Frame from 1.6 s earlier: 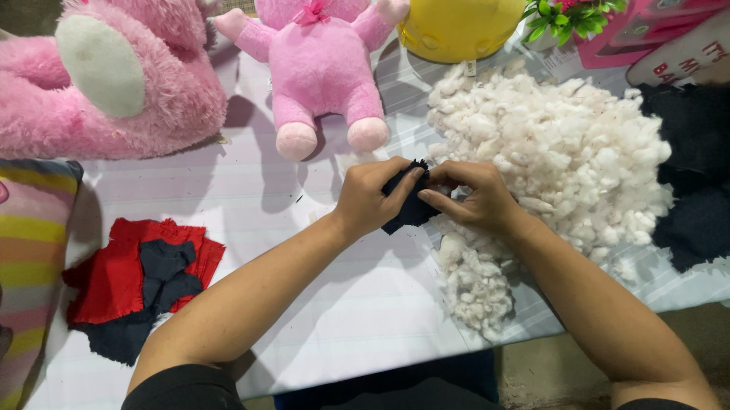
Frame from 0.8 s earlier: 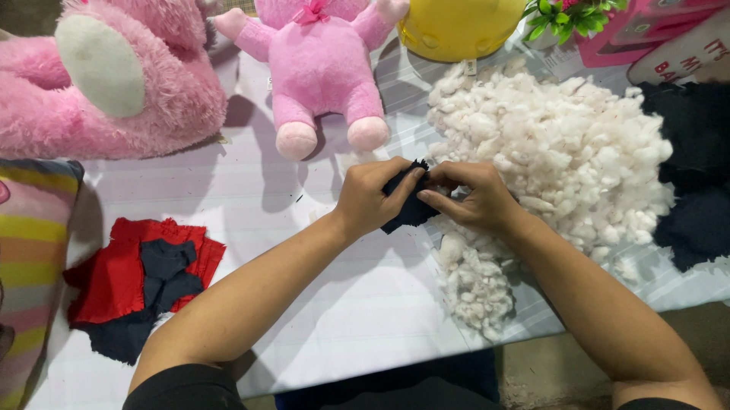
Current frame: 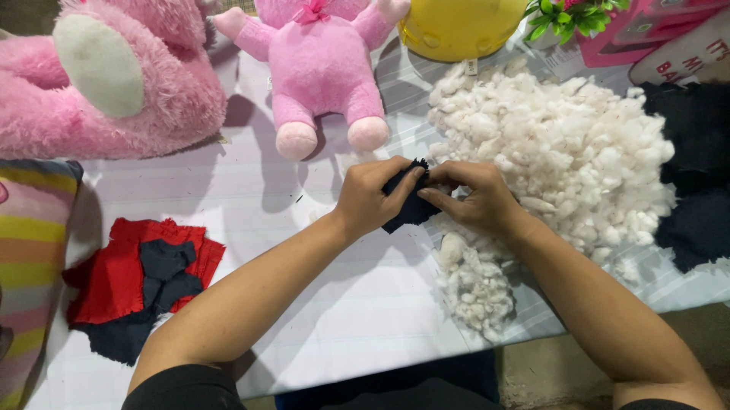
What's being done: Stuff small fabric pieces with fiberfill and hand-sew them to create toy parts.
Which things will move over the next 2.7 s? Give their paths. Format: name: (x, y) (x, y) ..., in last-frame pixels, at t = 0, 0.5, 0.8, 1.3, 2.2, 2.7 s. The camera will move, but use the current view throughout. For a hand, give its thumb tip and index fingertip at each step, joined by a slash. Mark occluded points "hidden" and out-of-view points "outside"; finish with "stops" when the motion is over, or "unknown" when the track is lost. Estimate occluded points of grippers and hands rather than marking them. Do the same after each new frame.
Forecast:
small dark navy fabric piece: (411, 198) (410, 198) (411, 199) (411, 199) (473, 127) (458, 135)
left hand: (418, 166)/(417, 174) (418, 167)/(417, 175) (418, 168)/(416, 175) (419, 168)/(417, 174) (431, 181)/(421, 184) (427, 184)/(428, 188)
right hand: (425, 187)/(423, 181) (424, 186)/(423, 180) (424, 186)/(423, 180) (424, 186)/(424, 181) (509, 138)/(509, 134) (484, 139)/(485, 136)

